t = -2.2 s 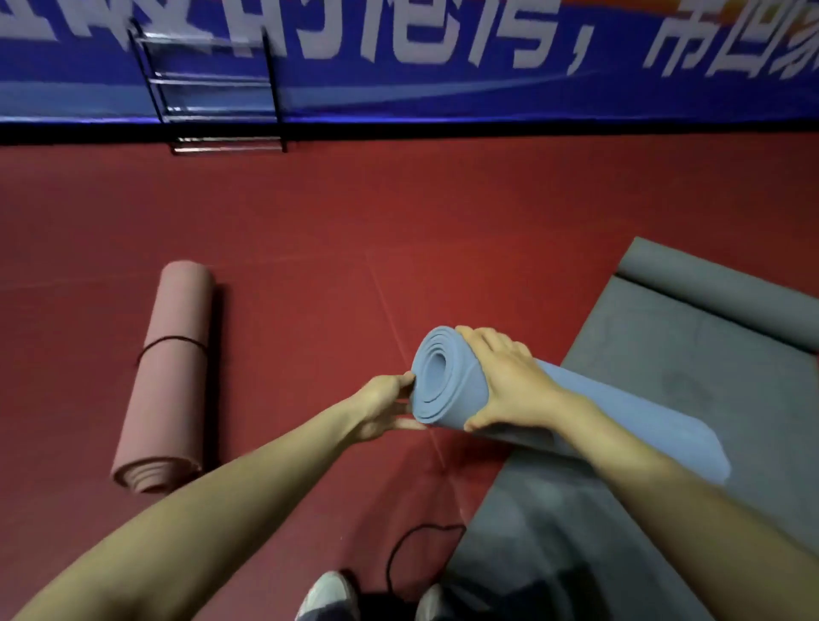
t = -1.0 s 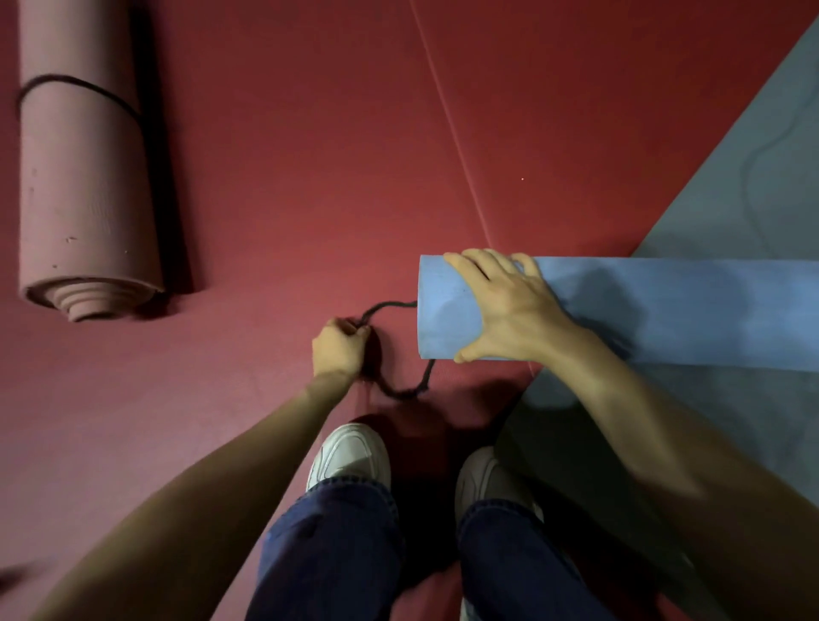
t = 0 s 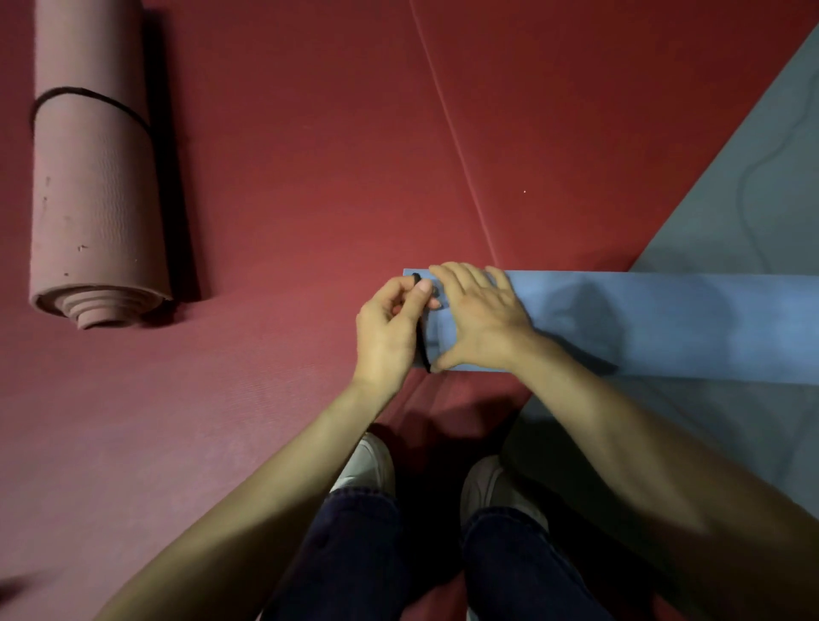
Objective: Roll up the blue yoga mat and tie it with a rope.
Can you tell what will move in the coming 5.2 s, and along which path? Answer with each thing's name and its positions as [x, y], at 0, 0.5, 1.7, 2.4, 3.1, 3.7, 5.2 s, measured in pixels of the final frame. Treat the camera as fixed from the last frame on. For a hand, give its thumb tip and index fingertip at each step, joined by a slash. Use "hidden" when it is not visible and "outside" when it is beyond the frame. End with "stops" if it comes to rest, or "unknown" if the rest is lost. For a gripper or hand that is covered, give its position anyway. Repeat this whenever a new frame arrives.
blue yoga mat: [627, 324] [632, 336] [631, 307] [585, 321] [551, 275] [536, 248] [522, 266]
black rope loop: [421, 327] [425, 315] [538, 280] [508, 310] [490, 303] [543, 230] [519, 264]
left hand: [424, 282]/[435, 297] [448, 244]/[448, 258] [464, 330]/[446, 259] [394, 383]/[379, 287] [435, 330]/[423, 220] [447, 239]/[420, 217] [446, 263]/[394, 253]
right hand: [429, 364]/[432, 263] [429, 378]/[437, 274] [552, 280]/[554, 310] [547, 226]/[534, 232] [489, 235]/[487, 252] [579, 240]/[581, 271] [501, 297]/[507, 293]

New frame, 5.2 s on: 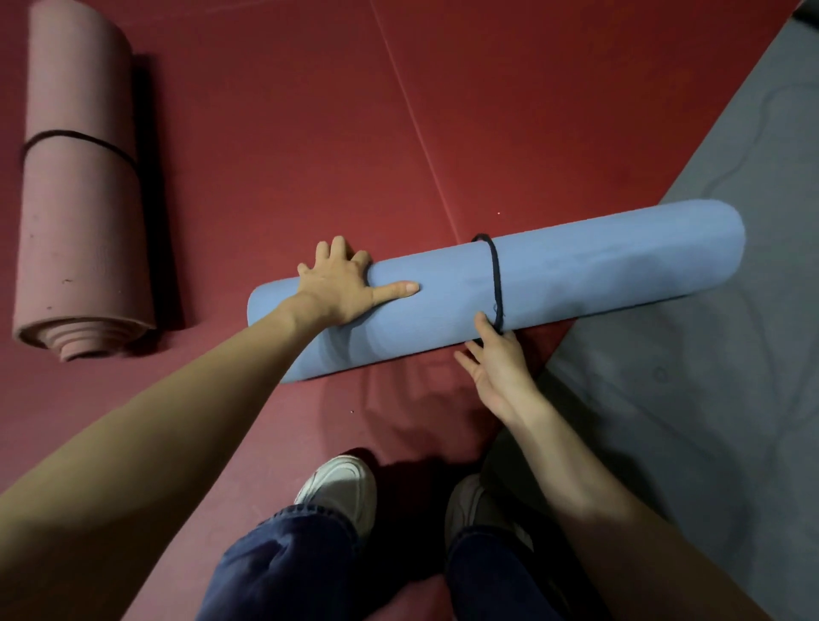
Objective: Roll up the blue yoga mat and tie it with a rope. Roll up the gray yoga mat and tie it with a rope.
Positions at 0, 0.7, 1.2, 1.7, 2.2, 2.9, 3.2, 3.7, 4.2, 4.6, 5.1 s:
blue yoga mat: [499, 284] [292, 244] [259, 161] [252, 152] [257, 138] stops
black rope loop: [496, 282] [261, 105] stops
left hand: [416, 285]/[369, 276] [258, 388]/[264, 363] [195, 271]/[195, 266] [217, 321]/[182, 300] [284, 303]/[295, 286] [532, 419]/[512, 384] [509, 397]/[504, 385] [459, 343]/[452, 334] [409, 396]/[401, 393] [376, 383]/[371, 380] [418, 412]/[415, 382]
right hand: [473, 316]/[481, 311] [287, 343]/[328, 295] [235, 268]/[270, 230] [232, 311]/[268, 265] [338, 275]/[332, 257] [591, 391]/[608, 367] [574, 405]/[591, 364] [538, 386]/[585, 339] [493, 414]/[529, 351] [466, 392]/[488, 330] [501, 441]/[502, 408]

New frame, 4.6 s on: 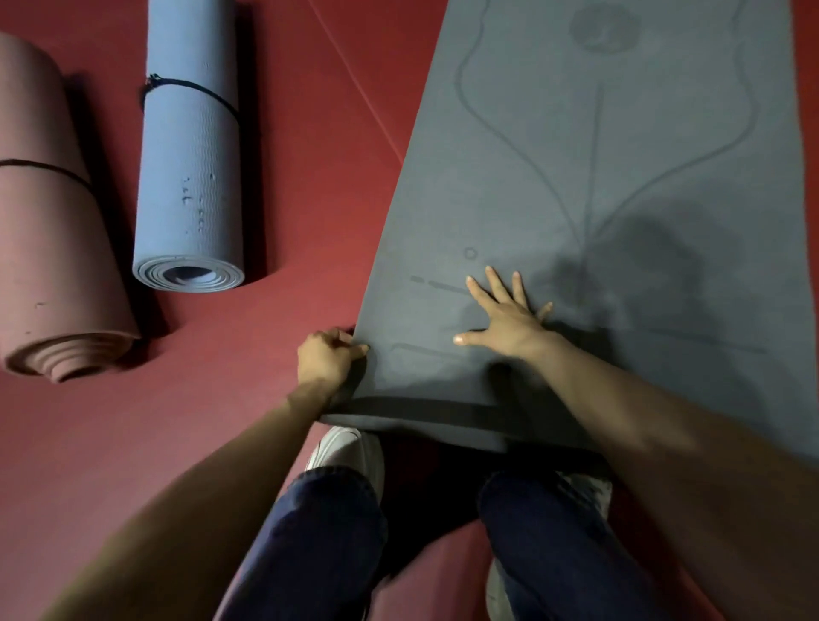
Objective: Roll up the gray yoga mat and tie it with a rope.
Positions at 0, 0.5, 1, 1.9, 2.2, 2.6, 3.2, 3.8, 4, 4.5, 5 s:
gray yoga mat: [599, 134] [599, 134] [619, 216] [597, 249] [604, 254] [605, 251] [600, 253] [601, 253] [598, 252] [594, 251] [586, 242]
left hand: [365, 350]/[359, 347] [410, 369]/[403, 342] [535, 449]/[527, 436] [515, 435]/[501, 411] [514, 464]/[500, 438] [501, 441]/[500, 437] [506, 436]/[490, 423] [506, 435]/[481, 422] [513, 430]/[486, 416] [509, 423]/[497, 398] [501, 405]/[481, 388]
right hand: [454, 342]/[466, 278] [493, 380]/[491, 350] [607, 464]/[606, 465] [576, 448]/[583, 424] [577, 482]/[575, 456] [571, 461]/[576, 454] [587, 458]/[581, 442] [581, 453]/[579, 436] [583, 449]/[586, 430] [584, 441]/[586, 432] [582, 410]/[593, 405]

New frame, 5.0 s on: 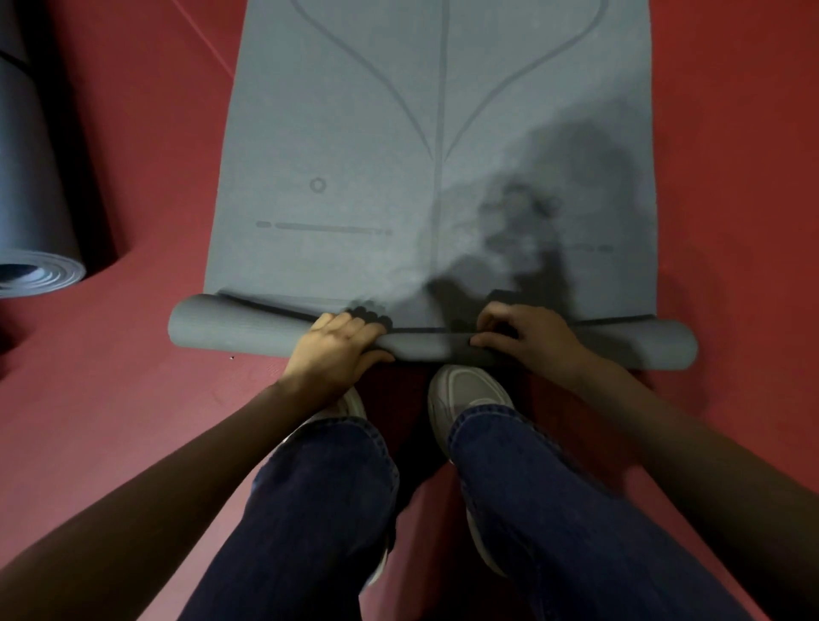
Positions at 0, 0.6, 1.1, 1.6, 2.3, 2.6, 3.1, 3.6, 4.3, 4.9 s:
gray yoga mat: [439, 160] [439, 156] [439, 151] [441, 139] [442, 104] [442, 83] [440, 64] [438, 53] [438, 39] [442, 31]
left hand: [388, 351]/[372, 337] [401, 331]/[374, 318] [393, 323]/[382, 313] [387, 327]/[369, 293] [390, 286]/[375, 270] [392, 276]/[376, 262] [393, 241]/[369, 235] [399, 228]/[388, 214] [399, 216]/[385, 186] [398, 200]/[380, 153]
right hand: [469, 339]/[481, 332] [467, 333]/[478, 325] [477, 333]/[480, 318] [470, 318]/[472, 295] [468, 297]/[471, 274] [467, 281]/[467, 260] [458, 268]/[471, 243] [460, 219]/[464, 205] [456, 199]/[460, 170] [470, 203]/[479, 147]

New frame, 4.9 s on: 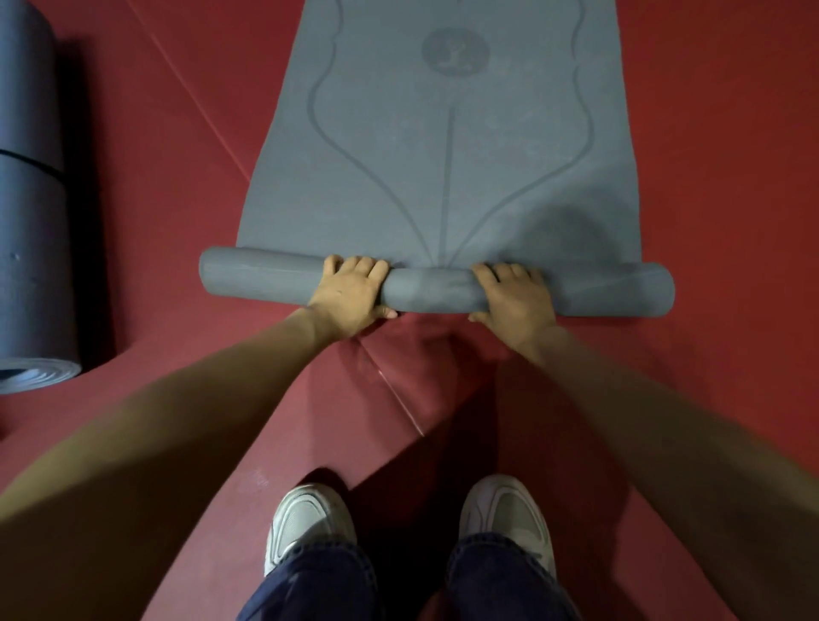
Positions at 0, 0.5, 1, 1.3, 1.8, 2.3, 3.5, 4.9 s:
gray yoga mat: [447, 166] [449, 238] [448, 245] [450, 239] [449, 226] [451, 208] [455, 168] [457, 243]
left hand: [400, 309]/[385, 263] [390, 433]/[376, 383] [389, 429]/[380, 381] [390, 402]/[390, 371] [395, 355]/[391, 335] [403, 346]/[398, 311] [403, 312]/[385, 251] [400, 401]/[392, 363]
right hand: [469, 313]/[479, 262] [481, 454]/[487, 392] [473, 430]/[483, 382] [466, 408]/[469, 354] [461, 391]/[468, 340] [468, 372]/[467, 326] [468, 308]/[460, 238] [478, 418]/[488, 345]

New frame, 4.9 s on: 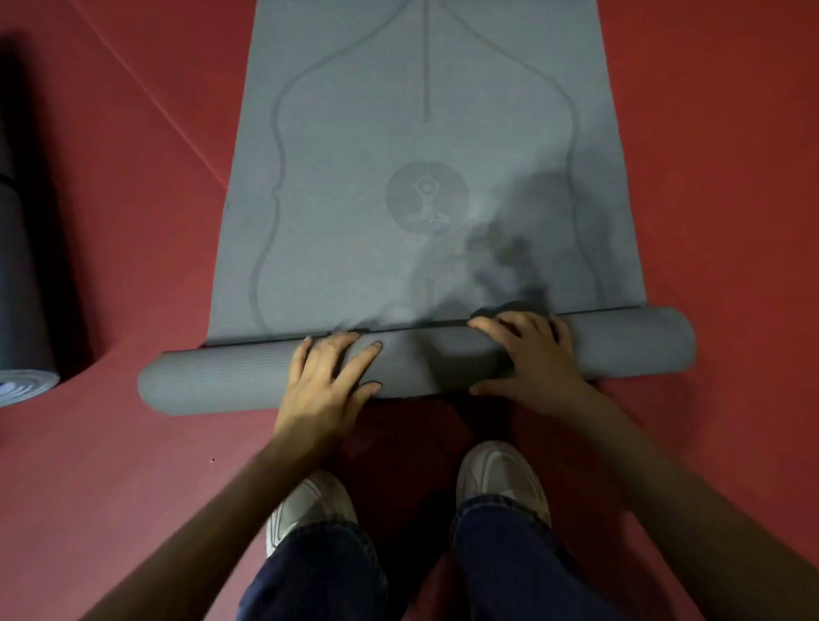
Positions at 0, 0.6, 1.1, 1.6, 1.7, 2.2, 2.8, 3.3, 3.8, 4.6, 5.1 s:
gray yoga mat: [427, 211] [425, 199] [426, 176] [427, 158] [427, 154] [426, 152] [439, 247] [437, 236] [436, 222] [438, 188] [436, 173]
left hand: [383, 377]/[373, 340] [391, 322]/[377, 293] [389, 311]/[379, 274] [383, 294]/[376, 251] [389, 301]/[376, 242] [395, 296]/[379, 236] [397, 439]/[388, 369] [396, 410]/[394, 336] [403, 369]/[400, 325] [390, 314]/[381, 271] [398, 305]/[372, 244]
right hand: [464, 386]/[469, 314] [458, 361]/[457, 300] [461, 307]/[455, 269] [443, 298]/[445, 225] [442, 290]/[443, 216] [445, 293]/[438, 221] [464, 436]/[457, 360] [469, 426]/[475, 347] [467, 367]/[470, 317] [454, 319]/[458, 269] [445, 312]/[447, 221]

